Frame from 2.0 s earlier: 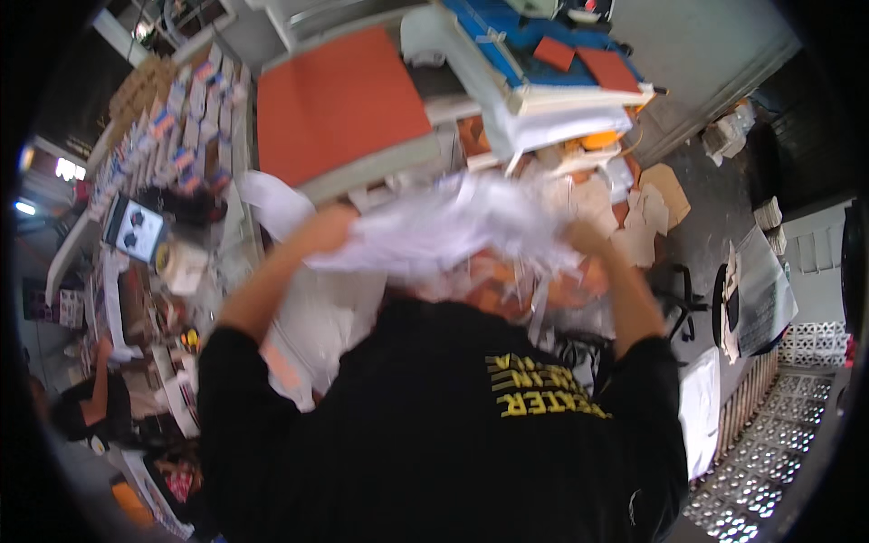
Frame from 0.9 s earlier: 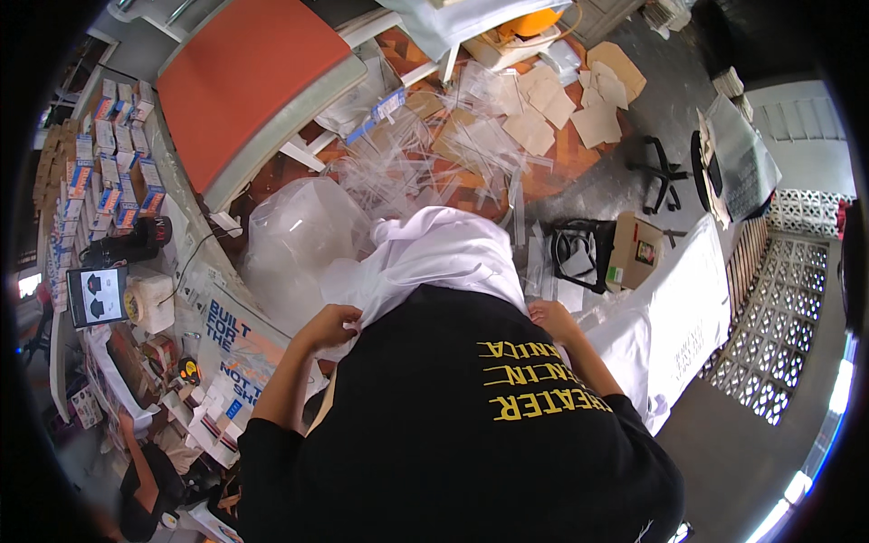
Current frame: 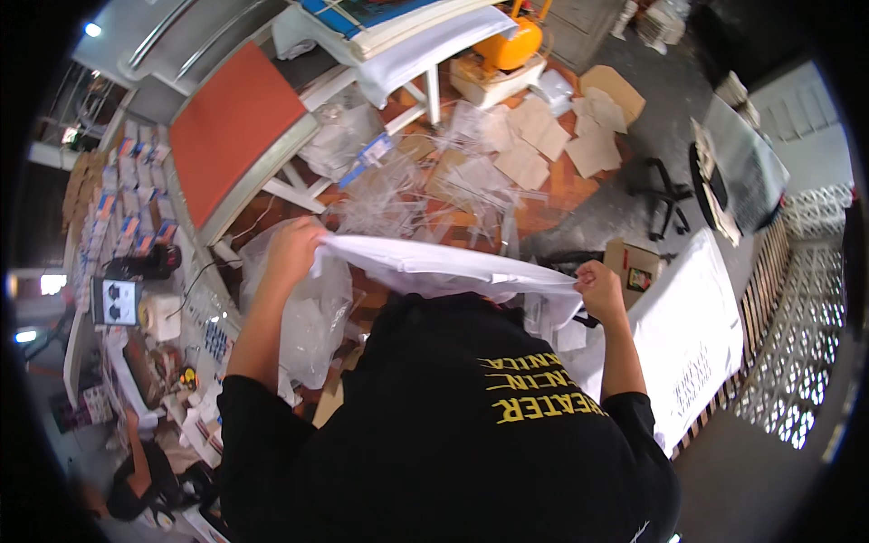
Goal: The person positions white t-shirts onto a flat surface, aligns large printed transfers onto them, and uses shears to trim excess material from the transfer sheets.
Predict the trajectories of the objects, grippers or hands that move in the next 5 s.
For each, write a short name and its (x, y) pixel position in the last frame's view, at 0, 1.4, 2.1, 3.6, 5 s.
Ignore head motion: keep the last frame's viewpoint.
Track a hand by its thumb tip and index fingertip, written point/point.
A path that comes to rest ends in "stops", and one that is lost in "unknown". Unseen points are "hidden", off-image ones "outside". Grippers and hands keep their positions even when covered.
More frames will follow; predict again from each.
white t-shirt: (448, 267) (593, 125) (539, 230) (237, 141) (225, 124)
left hand: (315, 239)/(320, 234) outside (401, 230)/(401, 218) (148, 157)/(150, 157) (208, 164)/(196, 153)
right hand: (579, 287)/(580, 275) (747, 85)/(743, 79) (677, 204)/(675, 200) (278, 5)/(286, 3) (267, 101)/(271, 78)

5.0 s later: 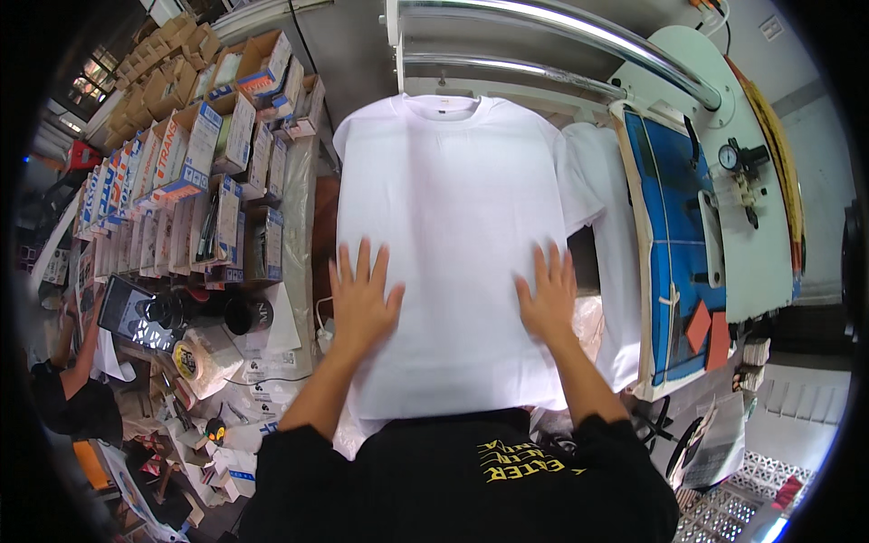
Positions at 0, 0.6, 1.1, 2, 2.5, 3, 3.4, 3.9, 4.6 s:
white t-shirt: (452, 251) (452, 261) (449, 283) (457, 281) (437, 283) (451, 259) (440, 247) (437, 248) (448, 237)
left hand: (397, 286)/(384, 248) (332, 363)/(341, 359) (335, 421)/(333, 408) (314, 355)/(320, 349) (314, 357)/(323, 355) (327, 266)/(357, 264) (282, 170)/(301, 168) (282, 185)/(288, 179) (349, 145)/(344, 139)
right hand: (521, 280)/(541, 248) (580, 346)/(571, 345) (598, 346)/(586, 342) (584, 331)/(572, 328) (597, 331)/(582, 325) (565, 245)/(539, 246) (589, 186)/(583, 193) (585, 189)/(580, 200) (545, 161)/(553, 158)

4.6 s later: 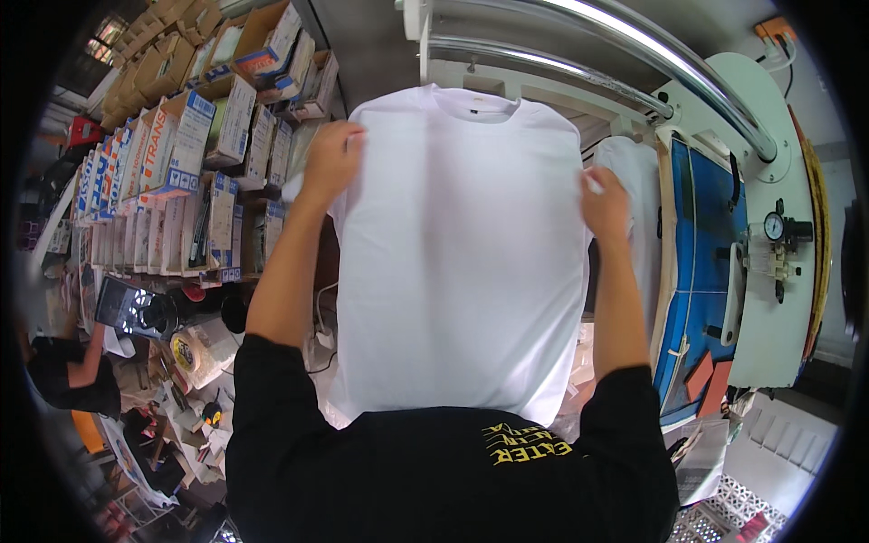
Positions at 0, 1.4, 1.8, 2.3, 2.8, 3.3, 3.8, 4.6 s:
white t-shirt: (462, 251) (460, 267) (470, 283) (448, 287) (460, 266) (454, 255) (449, 254) (461, 261)
left hand: (360, 139)/(355, 131) (368, 197)/(366, 174) (315, 338)/(327, 333) (303, 348)/(310, 343) (349, 334)/(364, 336) (279, 188)/(311, 178) (283, 181)/(297, 176) (330, 304)/(354, 303)
right hand: (576, 178)/(586, 173) (569, 242)/(575, 232) (585, 357)/(573, 349) (591, 359)/(584, 351) (565, 331)/(546, 329) (616, 201)/(602, 192) (608, 207)/(593, 202) (572, 305)/(554, 302)

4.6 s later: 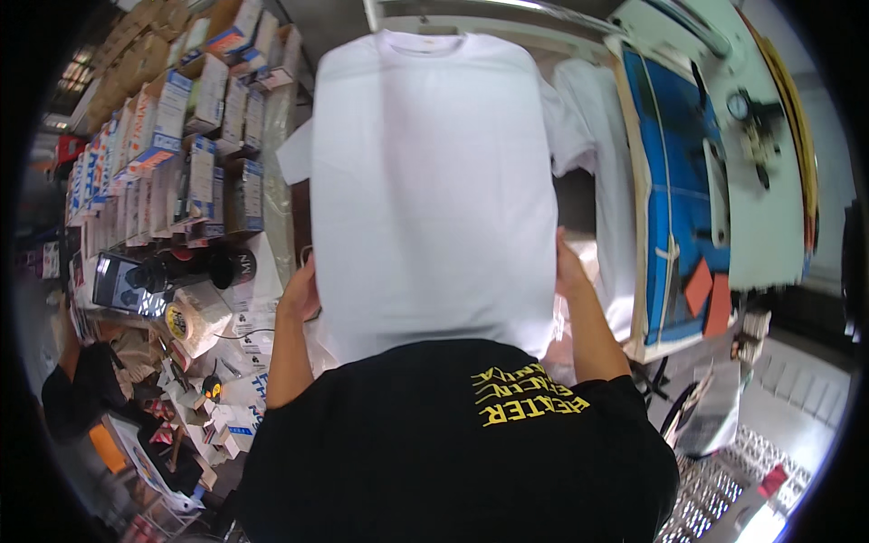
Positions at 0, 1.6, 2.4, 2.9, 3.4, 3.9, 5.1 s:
white t-shirt: (434, 190) (471, 286) stops
transfer sheet with blue lettering: (254, 394) (279, 430) (287, 428) (225, 433) (340, 440) (385, 262) (405, 260)
black-handled shears: hidden hidden hidden hidden hidden (532, 332) (485, 320)
left hand: (312, 247)/(337, 246) (318, 371)/(283, 368) (317, 376)/(291, 372) (231, 455)/(228, 450) (303, 333)/(308, 317) (441, 259)/(432, 218) (465, 286)/(473, 278)
right hand: (555, 228)/(536, 228) (811, 176)/(818, 178) (813, 178)/(817, 187) unknown

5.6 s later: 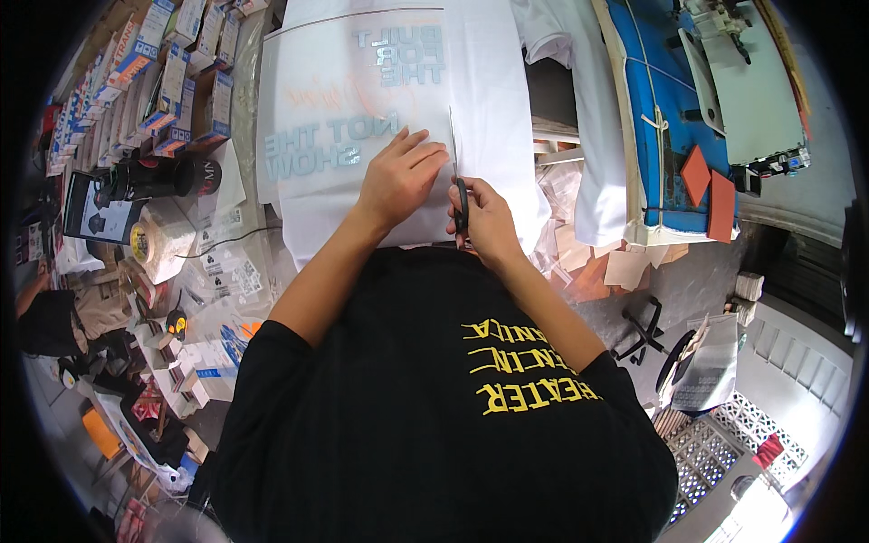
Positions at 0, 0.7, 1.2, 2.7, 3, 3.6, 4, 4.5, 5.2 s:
transfer sheet with blue lettering: (356, 102) (355, 113) (355, 121) (368, 79) (367, 81) (367, 83) (367, 90) (365, 106) (363, 127)
black-handled shears: (458, 183) (462, 148) (461, 126) (467, 203) (469, 204) (467, 197) (464, 170) (461, 139) (458, 91)
left hand: (434, 164)/(444, 155) (437, 171)/(445, 161) (435, 177)/(441, 170) (434, 162)/(437, 127) (438, 160)/(440, 133) (438, 152)/(447, 141) (439, 161)/(450, 150) (437, 177)/(447, 168) (437, 204)/(432, 174)
right hand: (449, 192)/(449, 186) (466, 158)/(452, 154) (458, 138)/(453, 134) (464, 221)/(461, 205) (467, 222)/(464, 205) (464, 213)/(462, 200) (457, 182)/(456, 178) (464, 153)/(454, 146) (453, 94)/(451, 97)

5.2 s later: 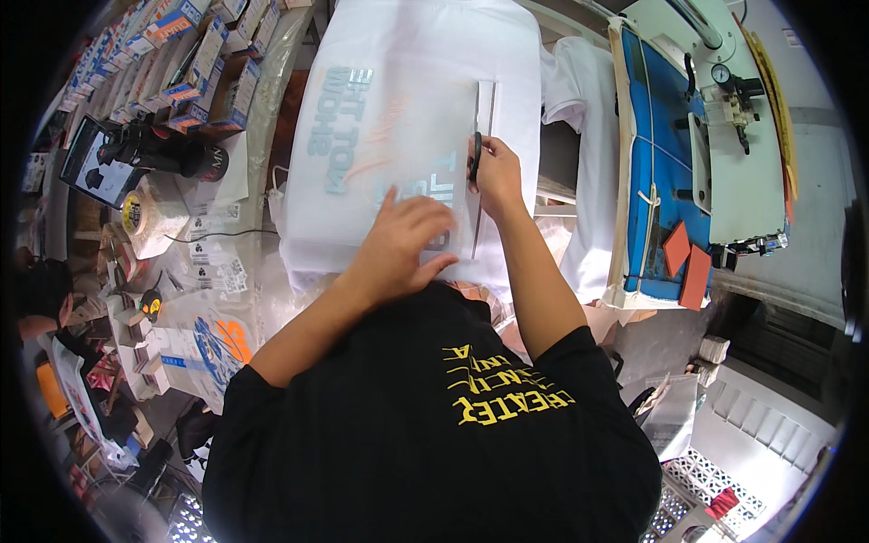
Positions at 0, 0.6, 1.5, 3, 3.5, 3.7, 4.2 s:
transfer sheet with blue lettering: (387, 156) (402, 114) (399, 110) (406, 122) (403, 142) (400, 151) (399, 156)
black-handled shears: (477, 138) (497, 274) (468, 236) (473, 221) (483, 188) (485, 180) (513, 190)
left hand: (442, 244)/(443, 216) (356, 134)/(366, 100) (453, 191)/(461, 173) (461, 196)/(472, 191) (465, 220)/(477, 213) (461, 229)/(472, 221) (433, 212)/(403, 169)
right hand: (472, 141)/(468, 143) (502, 284)/(496, 269) (461, 248)/(460, 239) (465, 227)/(465, 224) (480, 200)/(473, 194) (484, 190)/(475, 187) (515, 174)/(515, 172)

